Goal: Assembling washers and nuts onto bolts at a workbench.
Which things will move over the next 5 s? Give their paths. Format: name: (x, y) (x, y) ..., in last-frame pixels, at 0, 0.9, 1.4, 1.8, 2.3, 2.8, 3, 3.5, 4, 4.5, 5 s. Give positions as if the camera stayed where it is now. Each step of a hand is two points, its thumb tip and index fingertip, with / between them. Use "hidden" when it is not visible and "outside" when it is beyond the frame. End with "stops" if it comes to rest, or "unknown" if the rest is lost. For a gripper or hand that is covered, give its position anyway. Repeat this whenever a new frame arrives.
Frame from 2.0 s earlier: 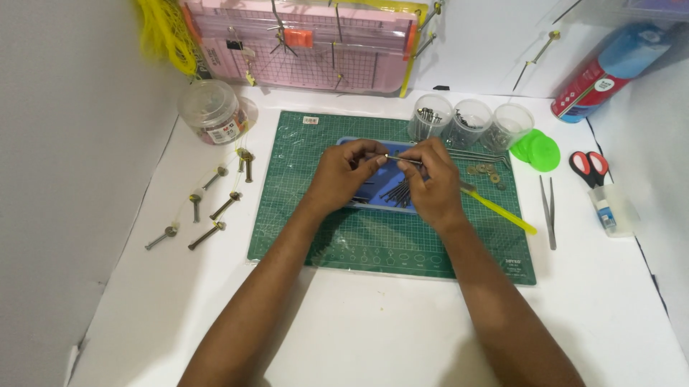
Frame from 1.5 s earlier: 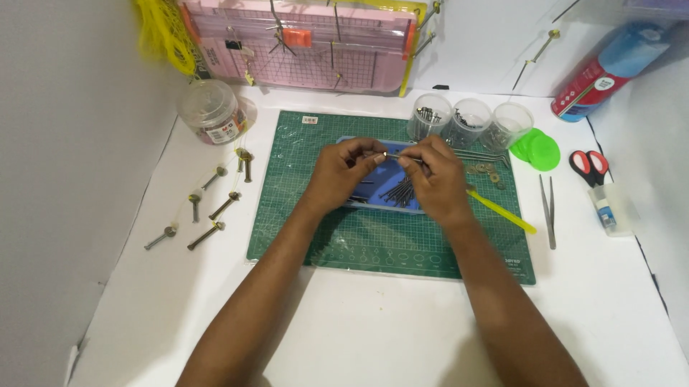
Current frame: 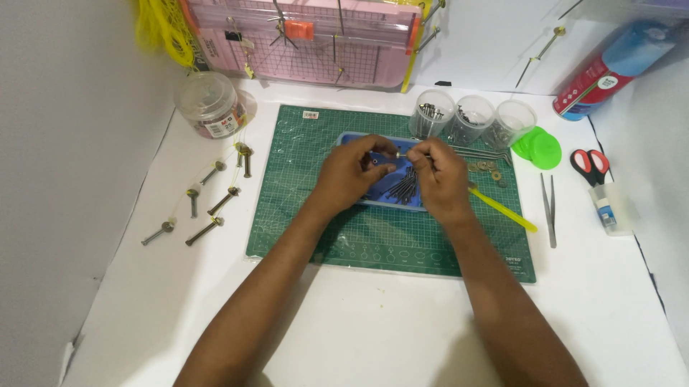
left hand: (395, 169)/(392, 151) (392, 162)/(390, 156) (393, 166)/(384, 139) (390, 169)/(385, 135) (397, 172)/(385, 134) (393, 163)/(384, 142) (390, 176)/(388, 141) (398, 172)/(389, 146) (395, 171)/(392, 158) (396, 169)/(391, 137) (394, 186)/(393, 137)

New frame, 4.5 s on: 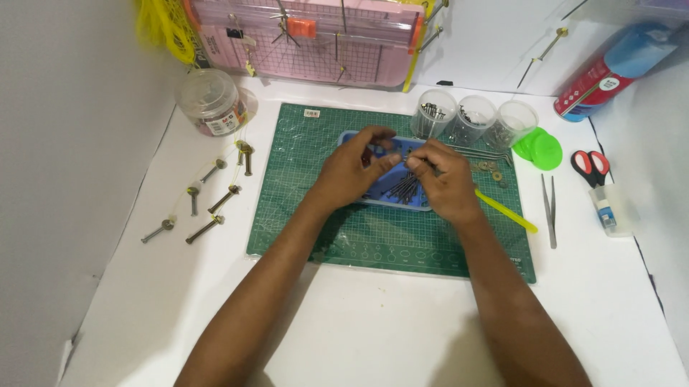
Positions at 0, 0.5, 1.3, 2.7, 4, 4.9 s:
small metal nut: (403, 159) (402, 157) (406, 158) (414, 150) (407, 155) (408, 160)
left hand: (398, 167)/(393, 135) (396, 184)/(395, 134) (390, 186)/(396, 132) (372, 160)/(375, 155) (389, 159)/(391, 147) (395, 166)/(392, 144)
right hand: (409, 162)/(410, 164) (411, 159)/(412, 162) (412, 159)/(414, 162) (416, 157)/(417, 149) (412, 162)/(413, 155) (414, 161)/(413, 163)

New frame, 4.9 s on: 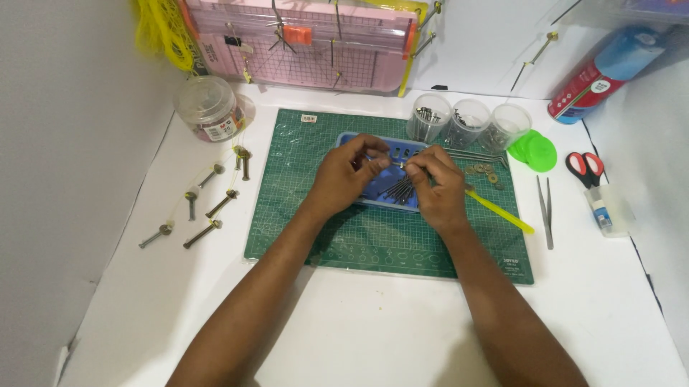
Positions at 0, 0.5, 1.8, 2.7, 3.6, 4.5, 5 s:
left hand: (389, 171)/(386, 150) (388, 178)/(386, 146) (393, 176)/(386, 142) (392, 168)/(385, 140) (392, 178)/(388, 139) (398, 173)/(396, 161) (393, 173)/(392, 156)

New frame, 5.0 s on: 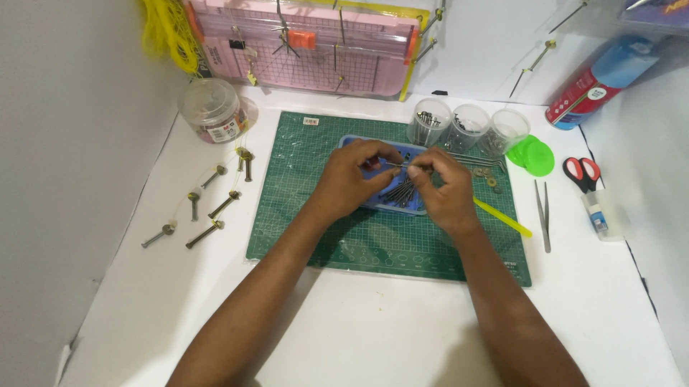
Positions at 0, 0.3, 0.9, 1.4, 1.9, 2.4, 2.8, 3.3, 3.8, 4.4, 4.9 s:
long metal bolt: (405, 166) (404, 165) (412, 163) (417, 163) (415, 164) (420, 162) (405, 161) stops
left hand: (397, 175)/(396, 159) (396, 177)/(397, 159) (392, 174)/(393, 146) (367, 166)/(368, 163) (365, 162)/(366, 158) (372, 178)/(375, 161) (382, 166)/(380, 151) (382, 167)/(385, 152) stops
right hand: (408, 172)/(413, 168) (410, 171)/(411, 164) (414, 170)/(415, 167) (420, 168)/(421, 164) (418, 170)/(419, 165) (421, 167)/(422, 161) (408, 168)/(411, 160) stops

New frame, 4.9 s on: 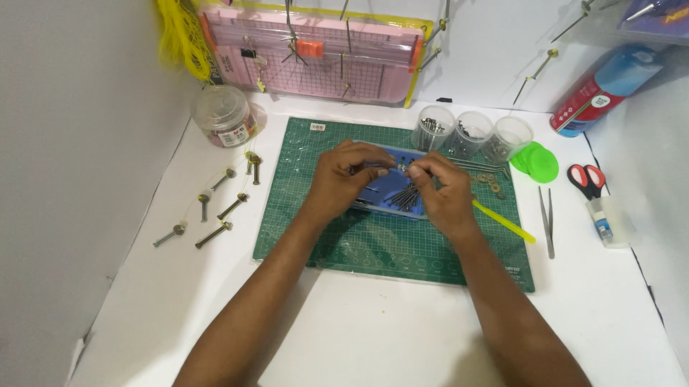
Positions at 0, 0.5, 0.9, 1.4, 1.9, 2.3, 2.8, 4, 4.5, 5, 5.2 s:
left hand: (386, 173)/(392, 163) (386, 173)/(389, 156) (386, 171)/(387, 141) (387, 177)/(389, 143) (393, 179)/(389, 138) (391, 177)/(390, 142) stops

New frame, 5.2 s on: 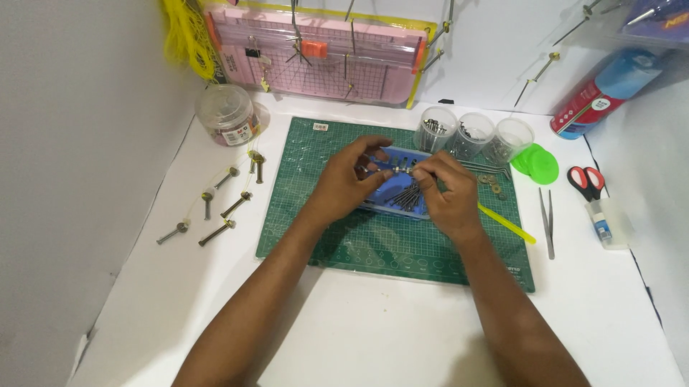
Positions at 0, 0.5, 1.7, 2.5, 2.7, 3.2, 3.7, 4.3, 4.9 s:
left hand: (391, 179)/(388, 143) (396, 183)/(392, 142) (397, 182)/(397, 158) (401, 184)/(398, 141) stops

